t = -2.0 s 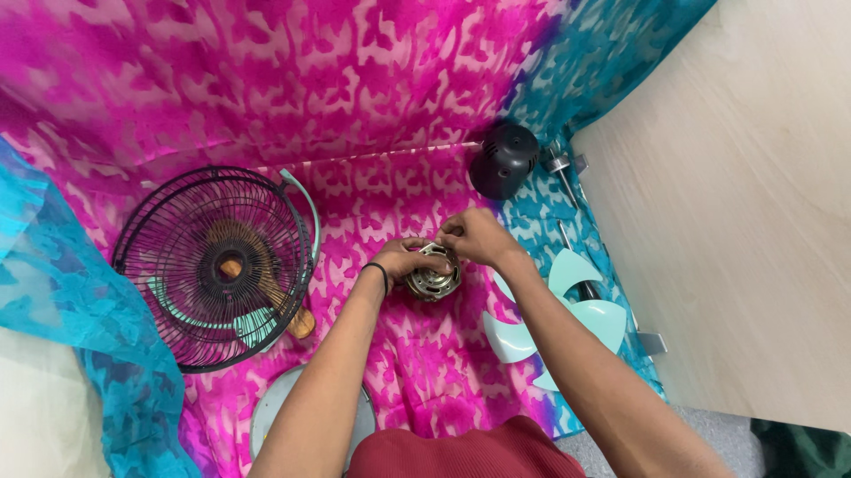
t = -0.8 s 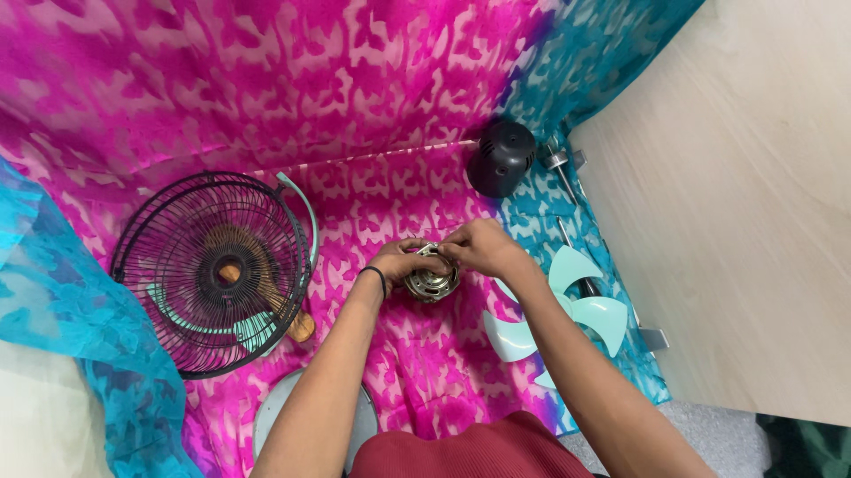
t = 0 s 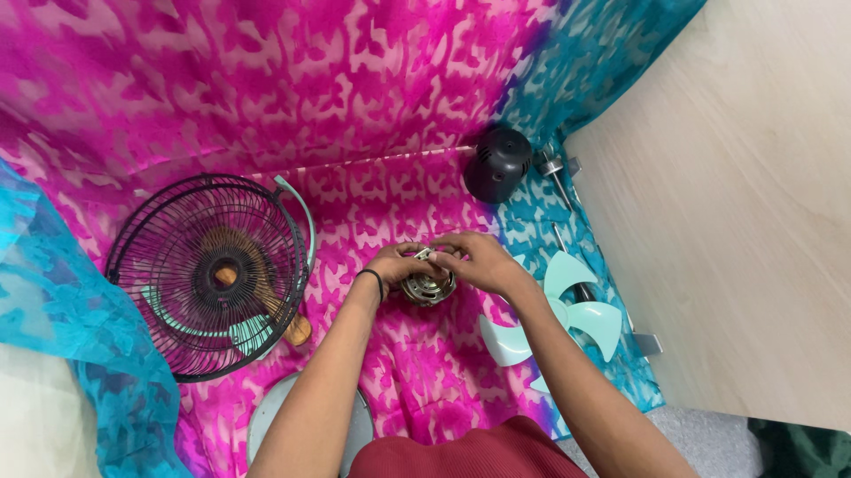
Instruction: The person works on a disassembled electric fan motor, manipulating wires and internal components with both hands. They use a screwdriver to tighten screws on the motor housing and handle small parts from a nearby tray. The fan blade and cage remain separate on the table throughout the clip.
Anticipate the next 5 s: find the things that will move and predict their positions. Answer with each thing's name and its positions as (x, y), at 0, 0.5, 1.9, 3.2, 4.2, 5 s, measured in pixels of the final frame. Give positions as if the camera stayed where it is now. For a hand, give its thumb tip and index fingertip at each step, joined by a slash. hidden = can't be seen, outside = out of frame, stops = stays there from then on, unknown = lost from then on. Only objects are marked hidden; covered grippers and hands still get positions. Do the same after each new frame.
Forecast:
right hand: (438, 257)/(440, 240) (439, 247)/(449, 254) (438, 228)/(445, 260) (443, 241)/(441, 256) (444, 261)/(445, 245) (443, 257)/(446, 244)

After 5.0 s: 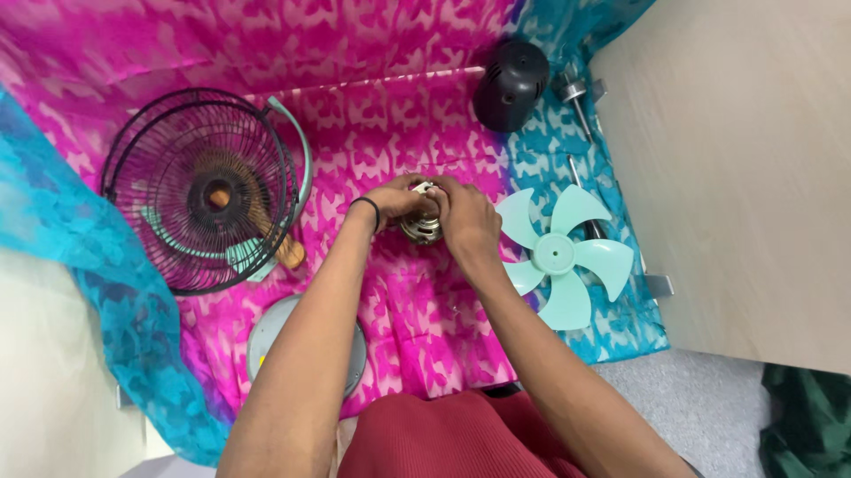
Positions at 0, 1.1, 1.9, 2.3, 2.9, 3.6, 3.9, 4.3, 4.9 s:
round metal fan motor with wires: (423, 216) (433, 172) (425, 193) (416, 206) stops
black-handled screwdriver: (592, 226) (601, 199) (600, 172) (615, 142) (482, 230) (435, 205) (432, 208) (434, 210) (430, 221)
left hand: (433, 212)/(435, 187) (443, 188)/(439, 133) (443, 228)/(444, 189) (428, 247)/(399, 227) (409, 248)/(411, 236) (405, 240)/(408, 240) (412, 242)/(410, 237) stops
right hand: (431, 191)/(435, 178) (593, 206)/(609, 190) (603, 193)/(613, 178) (615, 166)/(626, 146) (495, 218)/(513, 193) (437, 199)/(450, 174) (434, 198)/(442, 170) (437, 202)/(443, 173) (450, 225)/(431, 190)

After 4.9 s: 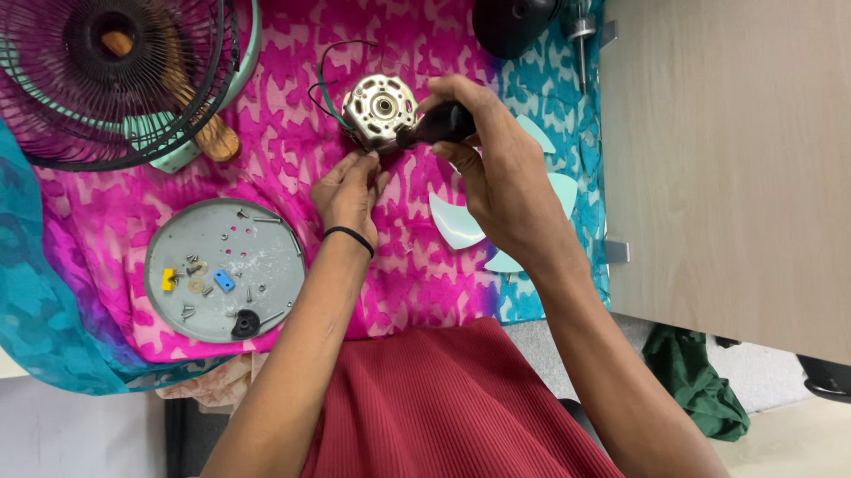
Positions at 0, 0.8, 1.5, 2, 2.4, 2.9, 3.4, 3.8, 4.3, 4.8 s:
round metal fan motor with wires: (380, 112) (375, 125) (378, 126) (379, 126) (371, 123) (373, 125) (365, 126) (382, 130) (373, 127) (375, 124)
black-handled screwdriver: (425, 129) (409, 115) (421, 91) (430, 73) (403, 137) (411, 100) (403, 117) (417, 94) (416, 121) (403, 100)
left hand: (374, 157)/(369, 153) (371, 164)/(370, 155) (371, 166)/(375, 164) (371, 167)/(376, 164) (363, 167)/(375, 161) (363, 156)/(385, 159) (363, 154)/(387, 158) (354, 141)/(391, 162) (367, 144)/(388, 155) (373, 142)/(388, 153)
right hand: (444, 144)/(437, 83) (373, 121)/(389, 70) (417, 71)/(417, 51) (418, 49)/(421, 41) (410, 78)/(409, 75) (389, 84)/(404, 75) (368, 69)/(371, 51) (397, 89)/(385, 18) (385, 93)/(358, 49) (395, 114)/(398, 87)

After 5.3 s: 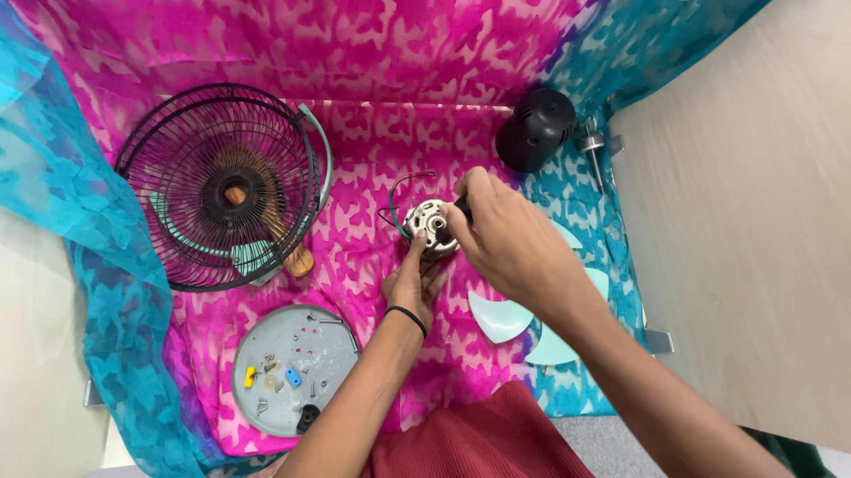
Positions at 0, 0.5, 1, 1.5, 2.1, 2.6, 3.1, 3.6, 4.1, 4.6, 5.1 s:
round metal fan motor with wires: (431, 227) (435, 234) (443, 242) (440, 240) (447, 233) (446, 233) (430, 233) (440, 229) (435, 240) (441, 225) (437, 226)
black-handled screwdriver: (460, 211) (461, 219) (457, 240) (453, 238) (465, 243) (458, 234) (451, 226) (445, 217) (445, 234) (473, 226) (530, 245)
left hand: (424, 237)/(430, 248) (427, 259)/(396, 185) (440, 274)/(454, 209) (442, 263)/(452, 200) (426, 278)/(461, 202) (428, 269)/(459, 202) (433, 252)/(437, 190) (426, 271)/(437, 206) (428, 271)/(443, 195) (431, 263)/(446, 193) (442, 269)/(442, 187)
right hand: (444, 207)/(474, 200) (449, 233)/(457, 214) (467, 244)/(461, 240) (455, 241)/(467, 243) (481, 258)/(470, 251) (473, 250)/(472, 250) (435, 247)/(450, 234) (473, 207)/(448, 206) (467, 220)/(458, 224) (471, 227)/(483, 219) (543, 259)/(546, 237)

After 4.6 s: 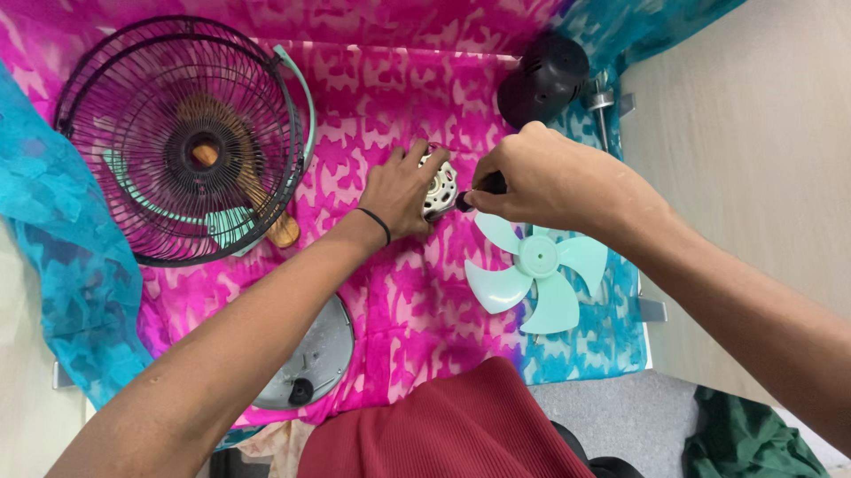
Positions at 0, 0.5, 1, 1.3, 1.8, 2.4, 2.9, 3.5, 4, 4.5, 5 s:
round metal fan motor with wires: (437, 189) (433, 190) (420, 192) (413, 196) (411, 196) (409, 192) (407, 199) (409, 203) (408, 202) stops
black-handled screwdriver: (475, 195) (539, 220) (546, 215) (555, 217) (532, 202) (446, 135) (474, 139) (464, 139) (434, 134) (410, 130) (411, 133)
left hand: (425, 230)/(444, 153) (436, 237)/(440, 147) (439, 221)/(380, 162) (413, 231)/(370, 149) (388, 205)/(379, 205) (370, 180)/(370, 186) (413, 190)/(392, 166) (415, 198)/(405, 168) stops
right hand: (473, 196)/(487, 187) (554, 238)/(557, 212) (563, 222)/(586, 199) (565, 225)/(588, 199) (545, 208)/(569, 182) (457, 120)/(480, 97) (490, 122)/(511, 103) (476, 128)/(496, 107) (425, 121)/(446, 98) (397, 91)/(397, 58) (402, 79)/(410, 62)

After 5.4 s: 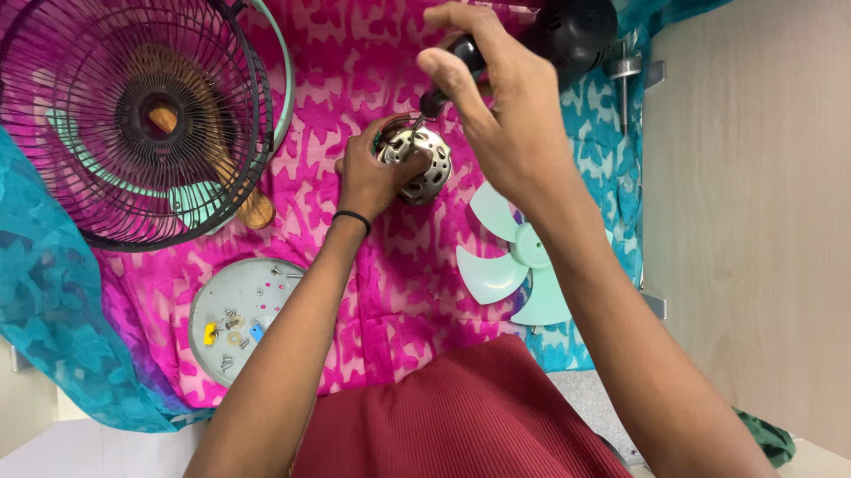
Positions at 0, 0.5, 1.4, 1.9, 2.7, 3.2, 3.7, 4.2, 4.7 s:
left hand: (429, 160)/(408, 123) (430, 166)/(393, 111) (433, 163)/(390, 107) (432, 164)/(397, 113) (432, 164)/(396, 112) (434, 164)/(397, 116) (436, 161)/(399, 116) (437, 163)/(402, 117) (436, 162)/(406, 121)
right hand: (430, 59)/(430, 19) (427, 50)/(422, 5) (427, 34)/outside (426, 56)/(425, 25) (452, 41)/outside (475, 57)/outside (443, 53)/outside (457, 53)/outside (411, 58)/(382, 20)

